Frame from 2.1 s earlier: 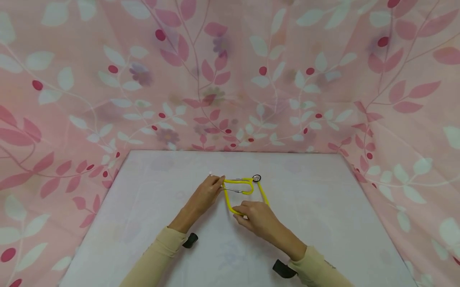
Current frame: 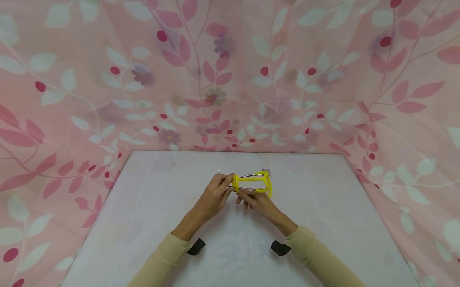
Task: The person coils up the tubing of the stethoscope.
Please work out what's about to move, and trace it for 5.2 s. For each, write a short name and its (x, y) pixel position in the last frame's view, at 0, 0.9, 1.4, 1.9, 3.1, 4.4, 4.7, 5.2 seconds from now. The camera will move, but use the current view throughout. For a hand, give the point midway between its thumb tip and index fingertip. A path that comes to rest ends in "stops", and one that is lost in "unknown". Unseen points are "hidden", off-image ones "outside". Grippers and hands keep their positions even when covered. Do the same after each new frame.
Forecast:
yellow stethoscope: (249, 183) (236, 182) (239, 189) (249, 192) (249, 190) (240, 178) (238, 182) (241, 185)
left hand: (233, 184) (223, 179) (229, 188) (236, 193) (236, 190) (227, 175) (225, 178) (228, 186)
right hand: (234, 195) (238, 207) (242, 194) (247, 178) (245, 188) (240, 211) (244, 217) (249, 191)

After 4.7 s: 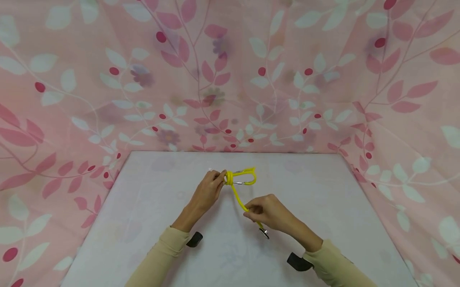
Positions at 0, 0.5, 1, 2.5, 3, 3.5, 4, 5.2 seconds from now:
yellow stethoscope: (236, 181) (239, 185) (248, 194) (243, 180) (241, 181) (240, 183) (240, 185) (243, 187)
left hand: (224, 178) (227, 185) (235, 195) (230, 181) (228, 180) (227, 182) (229, 185) (232, 187)
right hand: (243, 215) (247, 190) (253, 175) (242, 198) (241, 205) (243, 201) (244, 197) (248, 196)

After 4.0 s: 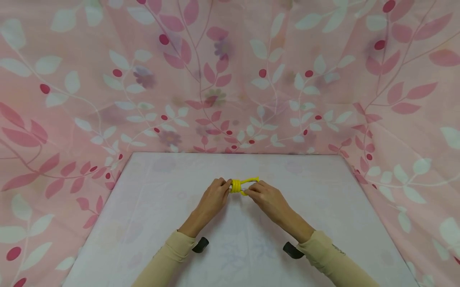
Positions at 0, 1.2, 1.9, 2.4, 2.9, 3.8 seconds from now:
right hand: (245, 197) (249, 197) (253, 197) (252, 192) (254, 191) unknown

